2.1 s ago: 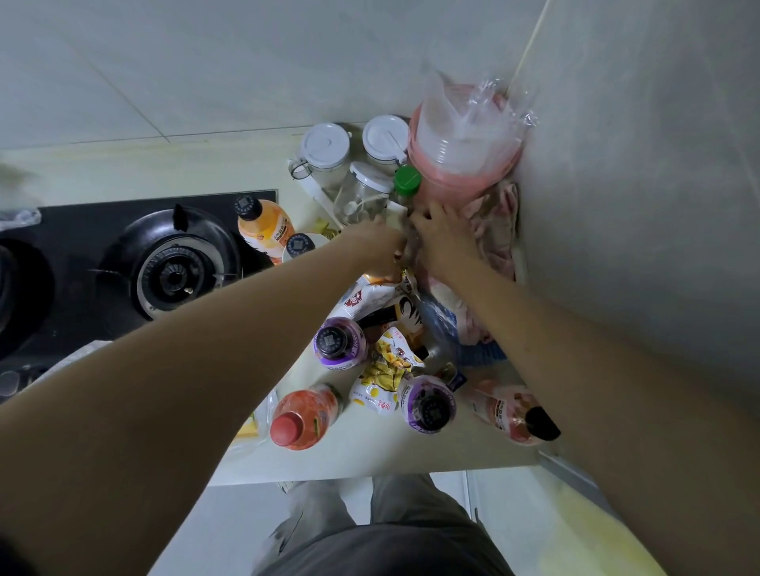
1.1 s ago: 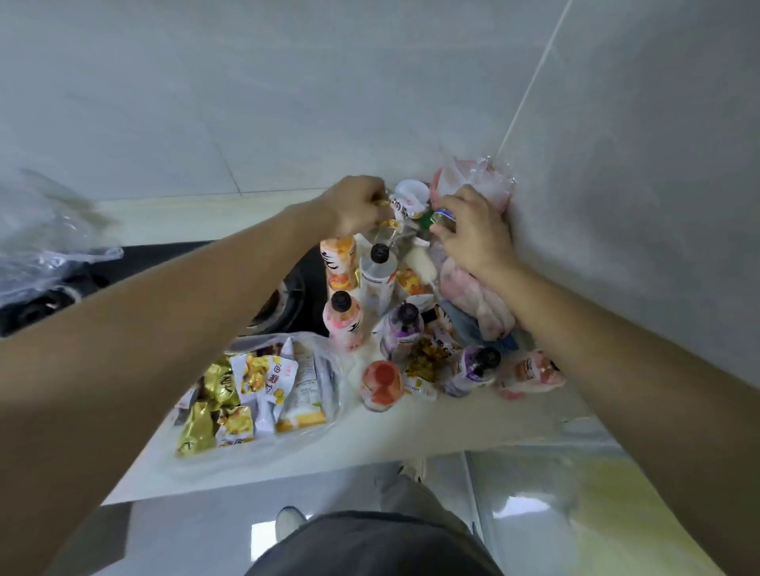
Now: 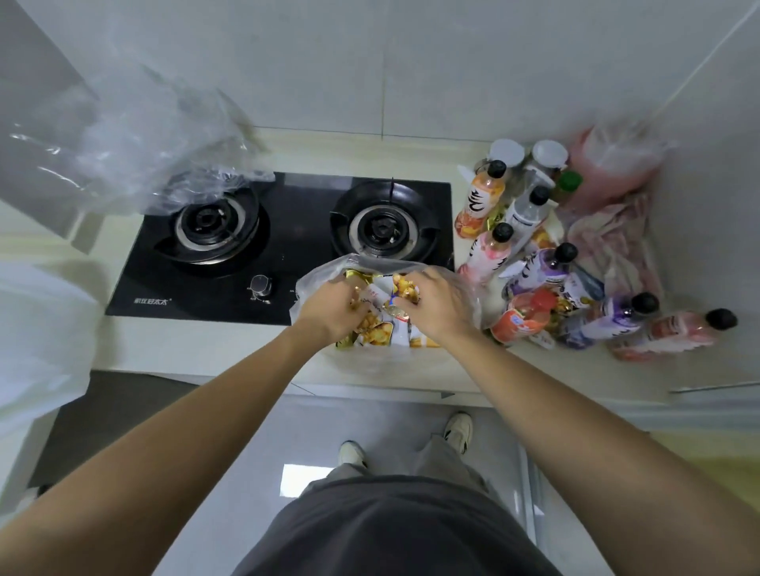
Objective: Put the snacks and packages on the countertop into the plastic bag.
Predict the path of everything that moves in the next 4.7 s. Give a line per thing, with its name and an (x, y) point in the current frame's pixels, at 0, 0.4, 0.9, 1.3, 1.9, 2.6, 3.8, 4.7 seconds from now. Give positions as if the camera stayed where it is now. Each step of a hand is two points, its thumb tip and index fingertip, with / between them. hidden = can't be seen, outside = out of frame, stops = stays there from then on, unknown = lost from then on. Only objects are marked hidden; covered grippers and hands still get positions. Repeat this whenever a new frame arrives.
translucent plastic bag with red logo: (382, 318) (387, 314) (378, 310) (372, 293) (373, 293) (335, 281) stops
purple drink bottle with black cap: (606, 321) (606, 321) (606, 321) (606, 321) (606, 321) (606, 321) (613, 320) (518, 361)
left hand: (363, 301)/(362, 293) (336, 315)/(328, 320) (332, 317)/(306, 275) (311, 291)/(288, 214) (348, 296)/(331, 243) (588, 293)/(559, 243) (643, 340)/(627, 302) (559, 381)/(534, 346)
right hand: (396, 297)/(408, 277) (463, 317)/(451, 299) (450, 319)/(438, 257) (431, 306)/(430, 212) (422, 308)/(434, 247) (610, 286)/(632, 238) (634, 275)/(634, 258) (614, 360)/(616, 346)

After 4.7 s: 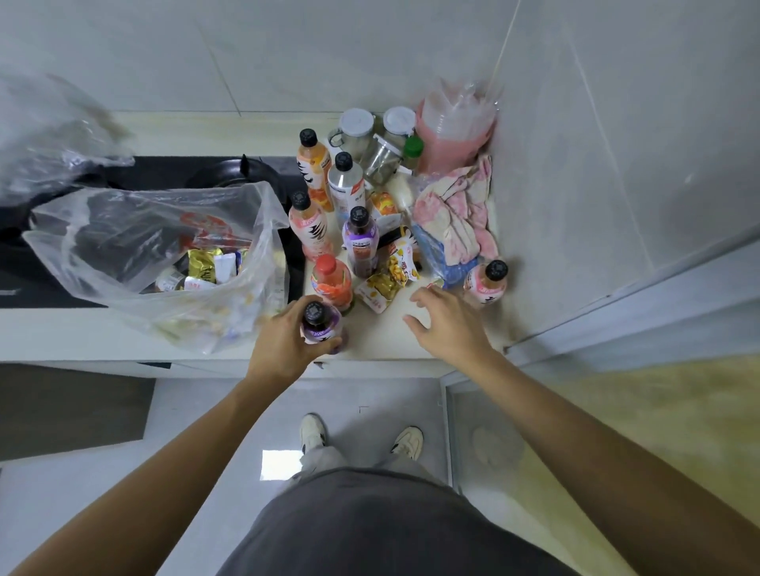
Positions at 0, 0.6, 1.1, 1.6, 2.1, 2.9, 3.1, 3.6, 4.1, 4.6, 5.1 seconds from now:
purple drink bottle with black cap: (319, 324) (300, 302) stops
pink drink bottle with black cap: (484, 283) (477, 289) (493, 300) stops
gold and white snack packet: (378, 291) (378, 291) (378, 291) (378, 291) (378, 291) (380, 302) (383, 303) (377, 297) (338, 259) (206, 249) (237, 260)
small blue snack packet: (435, 285) (435, 285) (435, 285) (435, 285) (435, 285) (421, 323) (422, 325) (418, 305) (379, 232) (233, 235) (230, 252)
left hand: (343, 340)/(324, 309) (317, 318)/(301, 288) (310, 314)/(295, 284) (306, 333)/(271, 309) (410, 328)/(401, 293) (392, 330)/(400, 298) (377, 329)/(396, 298) (389, 323)/(386, 306) (335, 267)/(329, 235) (171, 251)/(167, 222) (195, 251)/(196, 233)
right hand: (406, 317)/(414, 304) (456, 300)/(490, 277) (475, 306)/(517, 287) (478, 325)/(513, 312) (422, 326)/(427, 292) (427, 329)/(419, 313) (426, 330)/(424, 319) (414, 311)/(419, 296) (361, 232)/(369, 208) (195, 235)/(201, 211) (213, 229)/(224, 209)

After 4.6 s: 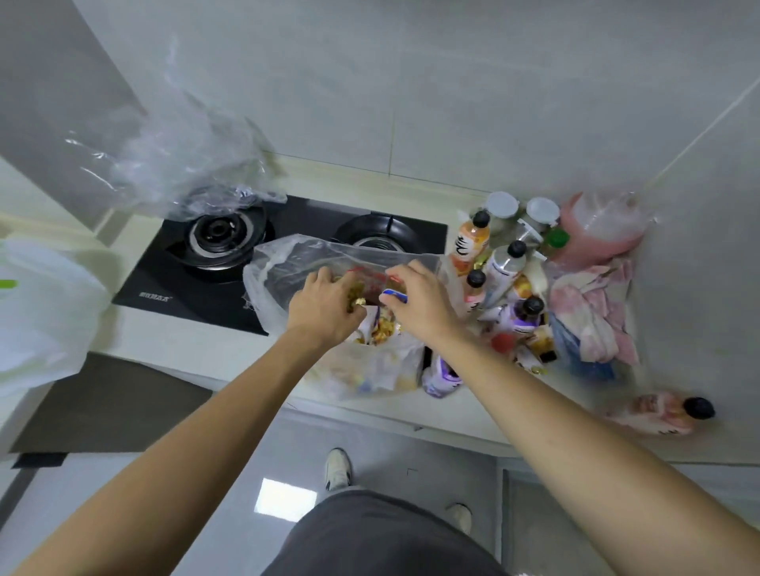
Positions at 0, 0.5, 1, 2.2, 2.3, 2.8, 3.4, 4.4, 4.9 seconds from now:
translucent plastic bag with red logo: (344, 311) (344, 311) (344, 311) (344, 311) (344, 311) (344, 311) (344, 311) (344, 311) (347, 331)
gold and white snack packet: (357, 299) (383, 315) (342, 317) (342, 317) (342, 317) (342, 317) hidden hidden hidden
small blue snack packet: (394, 295) (381, 307) (368, 319) stops
white and yellow snack packet: (528, 360) (528, 360) (528, 360) (526, 376) (531, 376) (586, 326) (423, 287) (338, 306) hidden
long white snack packet: hidden hidden hidden (525, 313) (532, 312) (570, 271) (483, 246) (380, 285) (377, 294)
left hand: (358, 305)/(354, 276) (384, 311)/(381, 292) (510, 315)/(502, 294) (508, 398)/(513, 376) (513, 392)/(519, 378) (554, 351)/(570, 332) (401, 302)/(406, 287) (346, 305)/(333, 279) (385, 285)/(375, 266)
right hand: (383, 295)/(389, 273) (400, 293)/(409, 275) (549, 290)/(554, 277) (541, 328)/(535, 309) (547, 324)/(544, 309) (584, 282)/(583, 271) (499, 261)/(502, 246) (387, 287)/(391, 283) (409, 257)/(413, 251)

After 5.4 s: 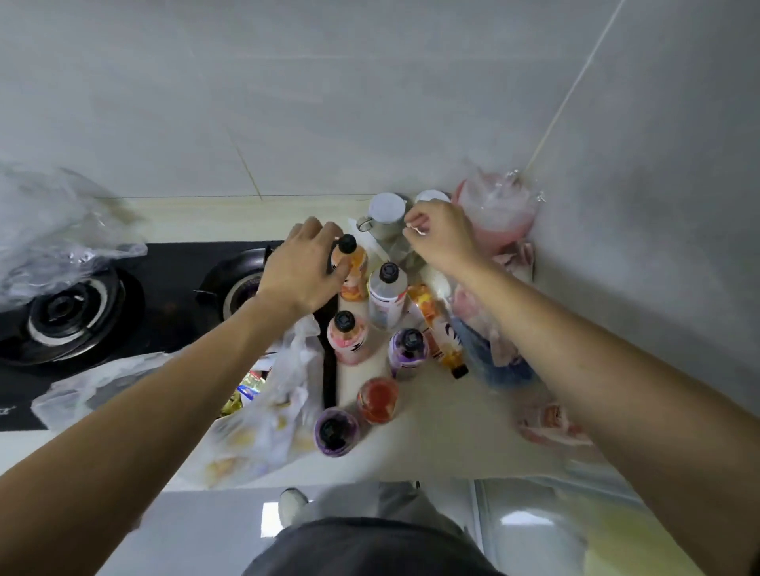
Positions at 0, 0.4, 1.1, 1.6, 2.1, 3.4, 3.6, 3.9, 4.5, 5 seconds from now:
translucent plastic bag with red logo: (232, 410) (232, 410) (232, 410) (232, 410) (232, 410) (219, 414) (223, 407) (228, 404) (204, 425) (192, 436)
shiny gold snack packet: hidden hidden (393, 276) (401, 281) (420, 272) (189, 384) (190, 398) (203, 393) stops
orange drink bottle with black cap: (437, 330) (437, 330) (437, 330) (445, 345) (458, 367) (411, 413) stops
left hand: (348, 257)/(337, 238) (386, 238)/(383, 227) (378, 271)/(375, 264) (389, 271)/(390, 260) (415, 253)/(421, 251) (98, 416)/(100, 394) (76, 426)/(64, 387) (83, 409)/(73, 399) (22, 437)/(16, 442) (28, 438)/(33, 440)
right hand: (408, 232)/(407, 225) (405, 272)/(399, 261) (407, 291)/(410, 294) (418, 315)/(418, 301) (425, 317)/(438, 299) (172, 398)/(193, 370) (188, 409)/(193, 390) (262, 367)/(266, 332) (251, 359)/(256, 360) (225, 372)/(228, 396)

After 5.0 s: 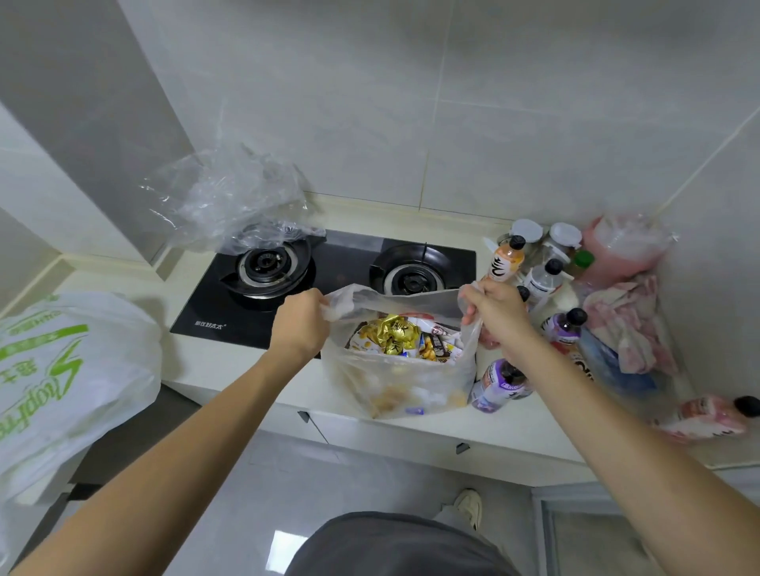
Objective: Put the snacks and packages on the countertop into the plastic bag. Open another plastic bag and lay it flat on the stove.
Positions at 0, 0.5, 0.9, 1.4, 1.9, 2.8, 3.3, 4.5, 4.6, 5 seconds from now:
translucent plastic bag with red logo: (398, 354) (389, 328) (363, 295) (348, 236) (345, 181) (353, 206) stops
white plastic bag with green print: (71, 378) (71, 378) (71, 378) (71, 378) (71, 378) (71, 378) (71, 378) (56, 380) (56, 375) (95, 363)
left hand: (318, 317)/(320, 319) (342, 214)/(342, 241) (301, 147)/(296, 177) (294, 90)/(300, 100) (291, 66)/(294, 69) (263, 163)/(259, 150) (102, 309)/(90, 293) outside outside (38, 437)/(2, 401)
right hand: (468, 294)/(470, 310) (459, 223)/(451, 243) (417, 152)/(412, 170) (374, 99)/(373, 100) (363, 70)/(360, 66) (330, 168)/(330, 161) (186, 276)/(190, 261) (90, 364)/(91, 360) (79, 346)/(88, 354) (113, 306)/(118, 306)

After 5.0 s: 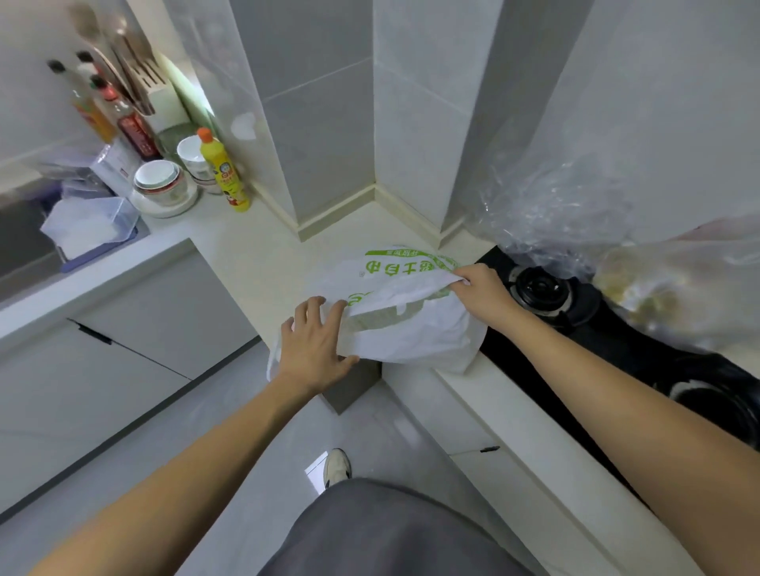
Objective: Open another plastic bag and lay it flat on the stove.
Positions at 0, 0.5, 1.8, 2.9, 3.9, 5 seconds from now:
white plastic bag with green print: (392, 309) (515, 383) (634, 433) (656, 461) (663, 462) (614, 478)
left hand: (353, 358)/(342, 311) (457, 345)/(478, 348) (659, 387)/(654, 382) (676, 428)/(686, 442) (622, 452)/(623, 422) (579, 453)/(619, 426)
right hand: (452, 282)/(467, 291) (621, 378)/(634, 372) outside outside outside outside/(731, 514)

